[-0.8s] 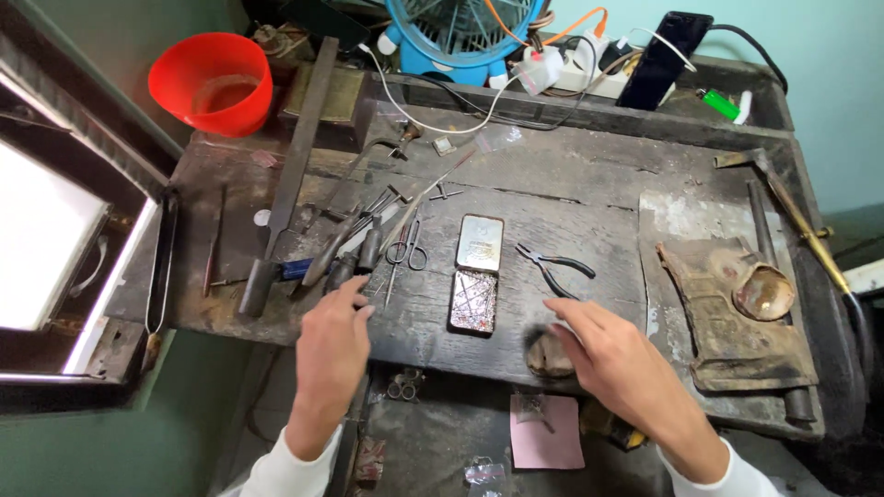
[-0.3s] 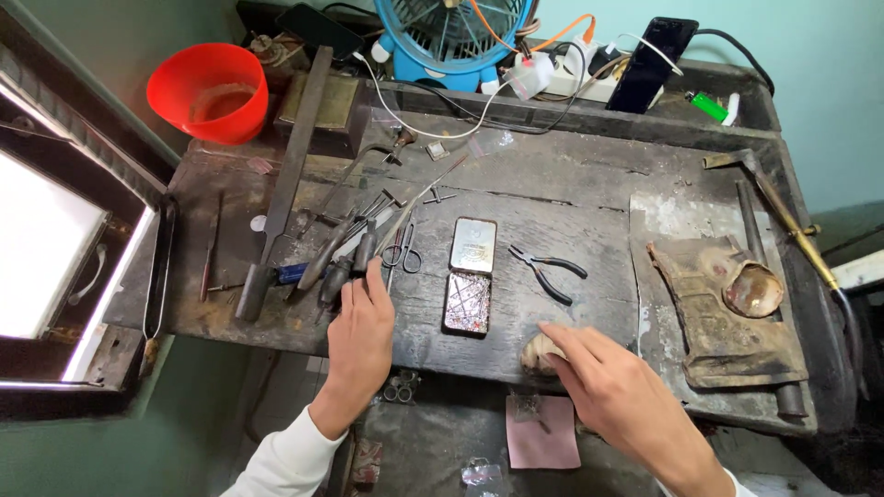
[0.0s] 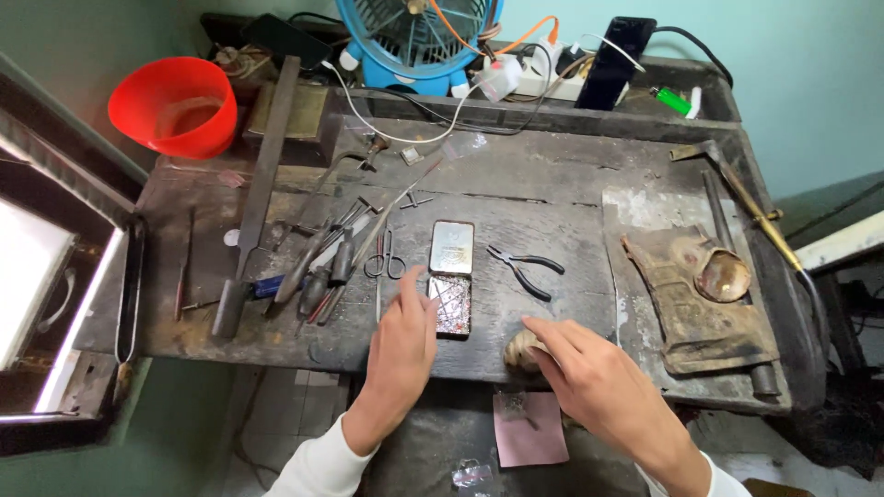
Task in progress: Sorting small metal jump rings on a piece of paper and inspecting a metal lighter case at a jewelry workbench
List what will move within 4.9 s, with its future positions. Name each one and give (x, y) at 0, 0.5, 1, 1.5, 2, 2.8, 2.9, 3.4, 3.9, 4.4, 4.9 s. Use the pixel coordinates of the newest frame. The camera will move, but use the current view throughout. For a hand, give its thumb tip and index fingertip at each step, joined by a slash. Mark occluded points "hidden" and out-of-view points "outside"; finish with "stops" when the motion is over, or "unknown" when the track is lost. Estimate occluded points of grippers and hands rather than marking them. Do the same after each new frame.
small hinged metal tin: (450, 279) (450, 279) (448, 296) (454, 310) (453, 307) (452, 311) (452, 311) (452, 311) (452, 311) (445, 285) (388, 286)
black-handled pliers: (522, 269) (522, 269) (522, 269) (522, 269) (522, 268) (437, 362) (446, 374) (448, 410) (443, 341) (439, 283) (373, 278)
yellow-handled brush: hidden hidden hidden hidden hidden hidden hidden (630, 266) (583, 244) (607, 311) (517, 172)
left hand: (431, 305)/(421, 271) (369, 322)/(359, 287) (446, 342)/(423, 301) (459, 359)/(462, 313) (435, 345)/(467, 327) (462, 359)/(478, 376) (474, 374)/(484, 383) (475, 424)/(479, 405) (454, 367)/(464, 306) (447, 325)/(440, 242) (399, 323)/(366, 235)
right hand: (538, 356)/(524, 323) (535, 350)/(528, 316) (469, 260)/(442, 212) (499, 339)/(498, 312) (543, 275)/(540, 258) (592, 443)/(605, 419) (587, 435)/(603, 422) (646, 287)/(638, 261) (595, 253)/(572, 231) (633, 332)/(606, 311) (540, 187)/(519, 173)

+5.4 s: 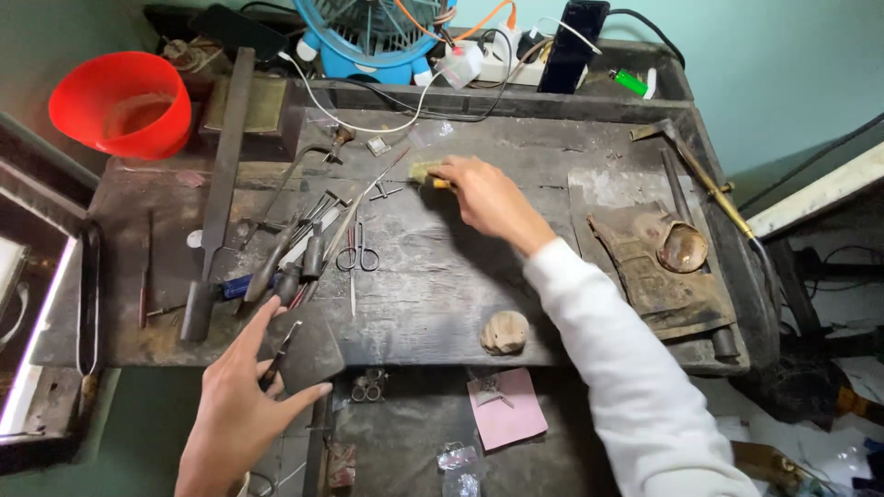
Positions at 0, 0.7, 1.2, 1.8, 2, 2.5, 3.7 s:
small hinged metal tin: (305, 349) (303, 348) (337, 344) (341, 344) (341, 347) (338, 344) (434, 275)
black-handled pliers: (280, 355) (276, 358) (315, 353) (320, 354) (320, 356) (317, 354) (417, 270)
yellow-handled brush: (432, 177) (435, 335) (439, 306) (457, 399) hidden hidden (599, 368)
left hand: (325, 391)/(276, 300) (324, 391)/(276, 304) (356, 388)/(317, 301) (362, 388)/(324, 305) (360, 390)/(324, 306) (359, 388)/(322, 307) (441, 317)/(431, 247)
right hand: (463, 188)/(430, 171) (468, 315)/(431, 325) (478, 333)/(448, 303) (492, 412)/(483, 406) (555, 271)/(553, 260) (482, 369)/(437, 336) (594, 381)/(623, 342)

